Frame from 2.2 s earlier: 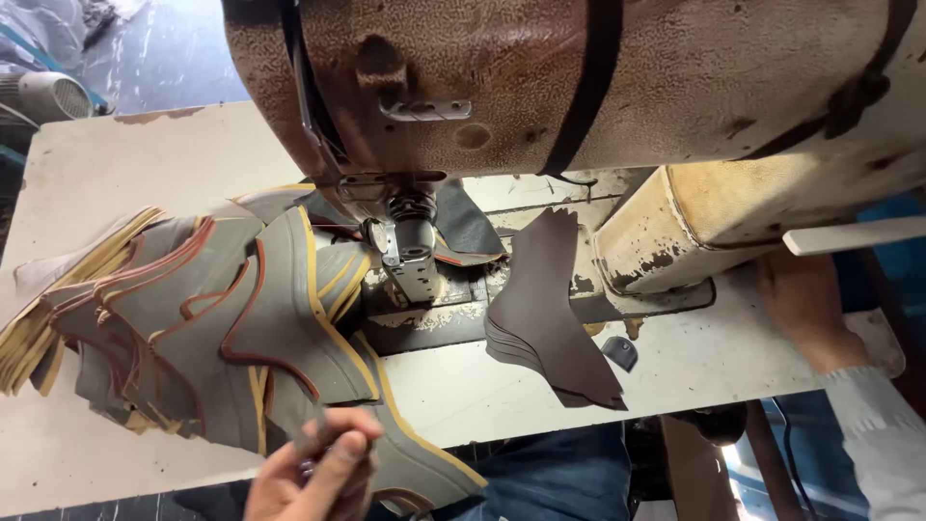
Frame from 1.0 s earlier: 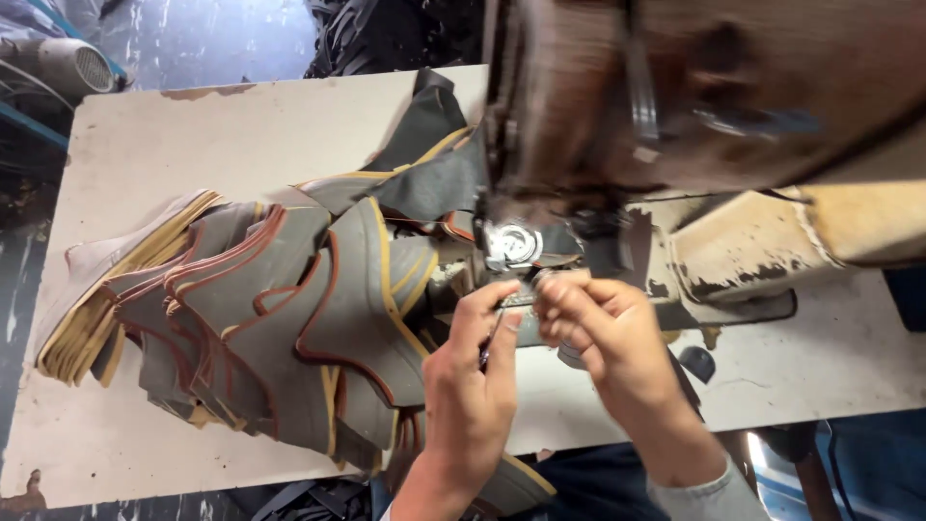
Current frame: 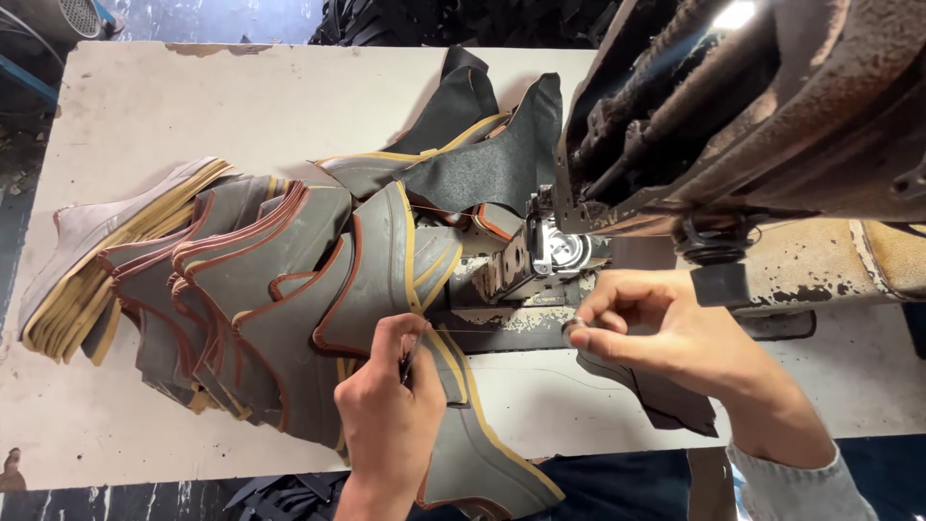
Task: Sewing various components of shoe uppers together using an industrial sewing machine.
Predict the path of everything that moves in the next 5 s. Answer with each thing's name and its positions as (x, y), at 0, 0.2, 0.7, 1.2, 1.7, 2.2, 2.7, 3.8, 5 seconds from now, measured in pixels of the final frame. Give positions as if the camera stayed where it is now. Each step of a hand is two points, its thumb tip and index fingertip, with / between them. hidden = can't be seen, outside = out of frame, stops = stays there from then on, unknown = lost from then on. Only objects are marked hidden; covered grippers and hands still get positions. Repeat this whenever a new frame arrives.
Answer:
purple thread snips: (405, 365) (404, 371) (565, 499) (589, 480) (620, 456) (573, 317) (515, 397) (548, 341) (569, 303)
small thread bobbin: (574, 331) (603, 316) (585, 250) (620, 239) stops
left hand: (413, 349)/(417, 326) (410, 361)/(414, 336) (546, 494)/(559, 484) (688, 519)/(680, 510) (607, 458)/(660, 421) (628, 319)/(635, 272) (559, 386)/(587, 396) (575, 338)/(591, 299) (557, 342)/(583, 273)
right hand: (583, 345)/(587, 340) (610, 326)/(616, 325) (611, 244)/(588, 244) (624, 282)/(586, 275) (698, 304)/(671, 304) (681, 370)/(654, 382) (732, 263)/(627, 231) (700, 225)/(685, 236) (633, 256)/(651, 284)

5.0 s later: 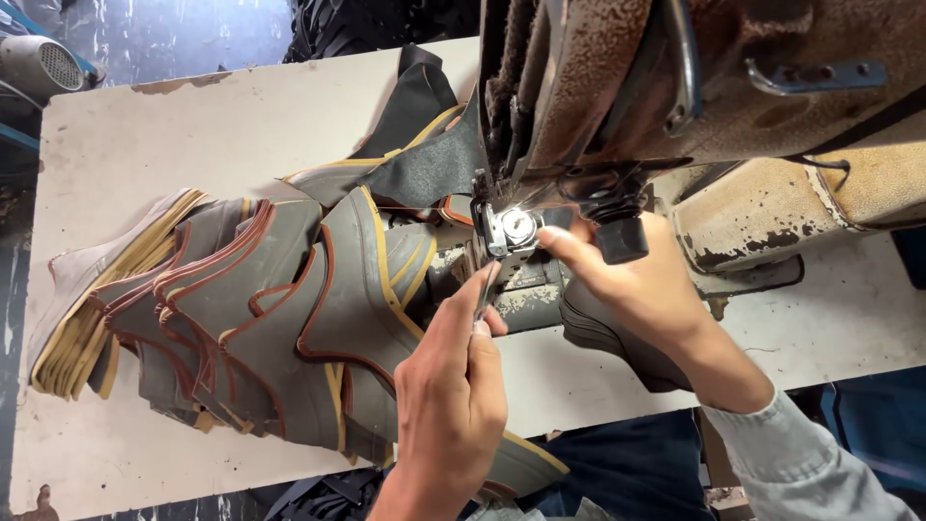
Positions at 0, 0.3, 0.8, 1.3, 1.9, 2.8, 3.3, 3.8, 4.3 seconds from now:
purple thread snips: (483, 297) (470, 335) (471, 320) (481, 318) (479, 325) (477, 350) (407, 310) (451, 296) (493, 282)
left hand: (479, 336)/(489, 265) (483, 337)/(489, 293) (481, 330)/(483, 285) (493, 335)/(491, 296) (497, 338)/(495, 298) (515, 329)/(532, 296) (460, 314)/(469, 294) (549, 345)/(548, 318) (483, 293)/(479, 213)
right hand: (552, 240)/(574, 265) (569, 224)/(561, 221) (692, 213)/(680, 212) (594, 188)/(600, 215) (904, 270)/(879, 248) (594, 214)/(605, 232) (583, 389)/(533, 381) unknown

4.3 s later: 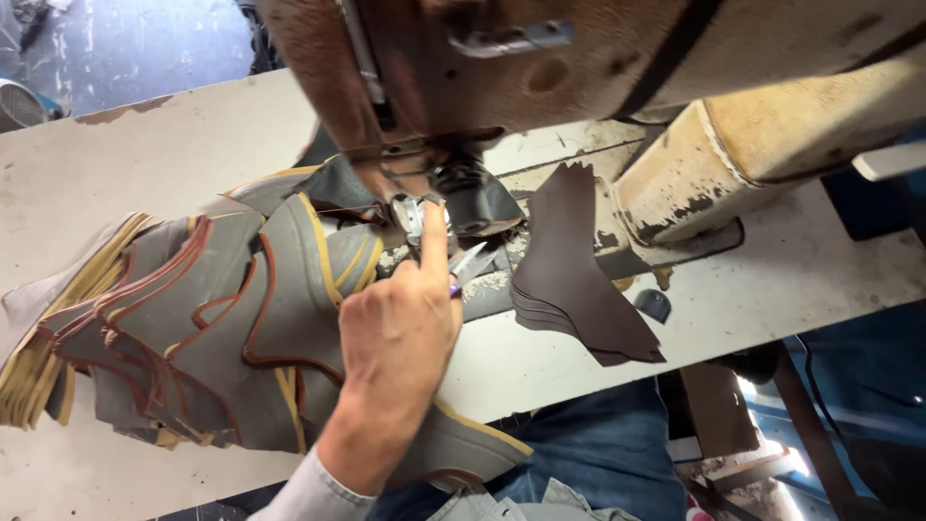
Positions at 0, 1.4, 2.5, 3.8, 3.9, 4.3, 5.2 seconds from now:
purple thread snips: (462, 272) hidden (709, 278) stops
small metal bobbin cover: (653, 304) (615, 282) (441, 224) (456, 217) stops
gray shoe upper with yellow and red trim: (299, 307) (299, 307) (299, 307) (428, 274) (429, 271) (398, 311) (431, 304)
left hand: (436, 277)/(422, 198) (452, 356)/(453, 327) (446, 356)/(450, 338) (395, 196)/(398, 177) (402, 213)/(406, 190) (373, 237)/(371, 218) (404, 233)/(406, 210)
right hand: (718, 520)/(723, 500) (633, 299)/(628, 267) (467, 215)/(469, 239) (462, 240)/(452, 228) (450, 255)/(441, 242) (457, 275)/(445, 266) (462, 304)/(458, 274)

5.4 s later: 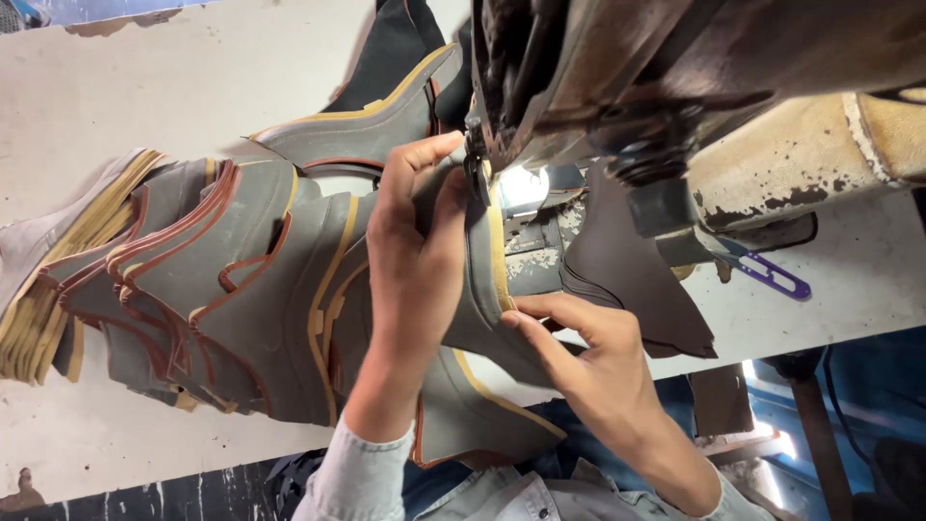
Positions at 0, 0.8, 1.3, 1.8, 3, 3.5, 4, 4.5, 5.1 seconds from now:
gray shoe upper with yellow and red trim: (480, 289) (477, 220) (442, 158) (393, 136) (436, 153) stops
gray shoe upper with yellow and red trim: (475, 412) (475, 412) (475, 412) (475, 412) (439, 368) (449, 357) (463, 396) (447, 332) (462, 364)
dark brown lining piece: (622, 263) (622, 263) (622, 263) (622, 263) (601, 329) (573, 326) (516, 335) hidden hidden
left hand: (457, 198)/(465, 151) (476, 246)/(464, 165) (474, 269)/(457, 202) (457, 198)/(443, 174) (434, 370)/(425, 346) (455, 351)/(423, 331) (436, 370)/(433, 351) (452, 362)/(424, 339) (464, 312)/(465, 243)
right hand: (517, 329)/(510, 310) (548, 283)/(538, 270) (501, 291)/(493, 294) (607, 245)/(613, 232) (640, 338)/(641, 324) (615, 345)/(612, 331) (553, 349)/(541, 334) (490, 371)/(478, 376) (505, 405)/(481, 384)

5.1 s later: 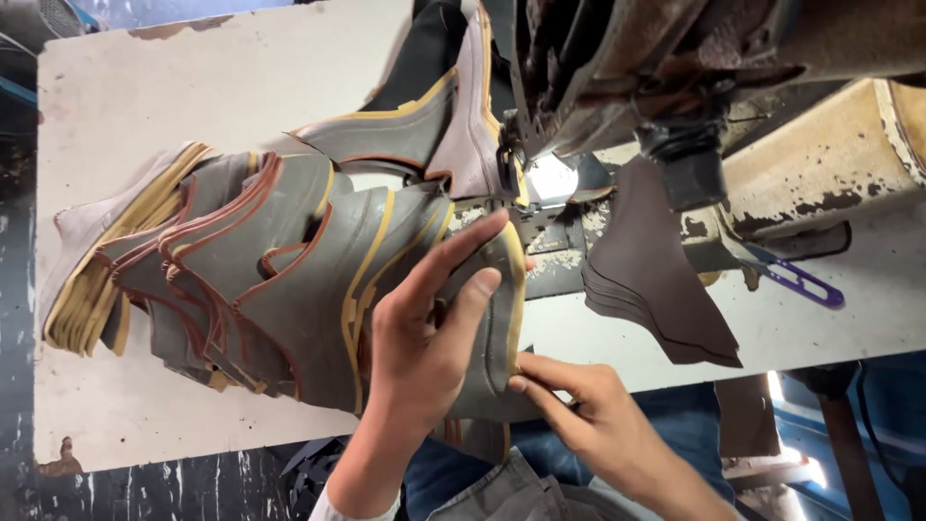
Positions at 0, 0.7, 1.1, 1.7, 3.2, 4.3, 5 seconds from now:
gray shoe upper with yellow and red trim: (485, 340) (474, 307) (500, 232) (476, 150) (464, 95) stops
gray shoe upper with yellow and red trim: (477, 439) (477, 439) (477, 439) (477, 439) (477, 439) (446, 330) (442, 297)
dark brown lining piece: (651, 260) (651, 260) (651, 260) (651, 260) (651, 260) (652, 238) (602, 284)
left hand: (490, 285)/(494, 218) (477, 198)/(471, 170) (507, 257)/(493, 176) (504, 255)/(493, 198) (455, 316)/(448, 288) (435, 324)/(418, 301) (449, 337)/(424, 323)
right hand: (523, 388)/(500, 367) (512, 338)/(500, 342) (557, 279)/(548, 275) (522, 281)/(510, 282) (910, 270)/(894, 273) (713, 261)/(719, 251) (504, 333)/(493, 336)

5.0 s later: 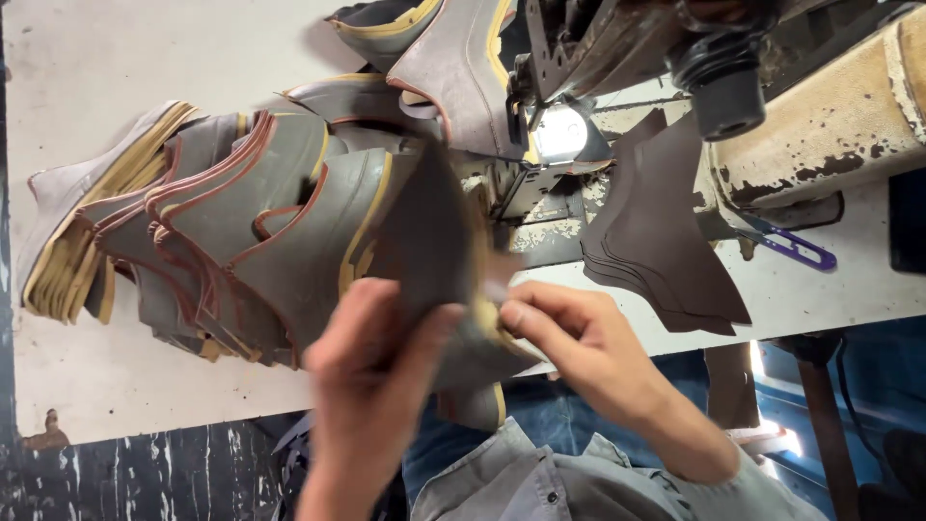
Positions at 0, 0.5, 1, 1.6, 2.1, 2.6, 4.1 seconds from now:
gray shoe upper with yellow and red trim: (449, 297) (499, 339) (498, 290) (504, 247) (492, 167) (465, 92) (489, 113)
gray shoe upper with yellow and red trim: (475, 405) (475, 405) (475, 405) (475, 405) (475, 405) (475, 405) (442, 293)
dark brown lining piece: (615, 279) (568, 326) hidden hidden hidden hidden hidden
dark brown lining piece: (666, 224) (666, 224) (666, 224) (666, 224) (666, 224) (666, 224) (522, 252)
left hand: (448, 331)/(422, 317) (473, 279)/(490, 227) (492, 224)/(506, 176) (510, 203)/(496, 114) (489, 166)/(442, 79) (499, 209)/(490, 162) (452, 343)/(416, 283)
right hand: (505, 325)/(493, 329) (549, 371)/(533, 370) (520, 350)/(507, 351) (548, 281)/(533, 283) (563, 238)/(555, 227) (522, 239)/(516, 243) (529, 296)/(524, 313)

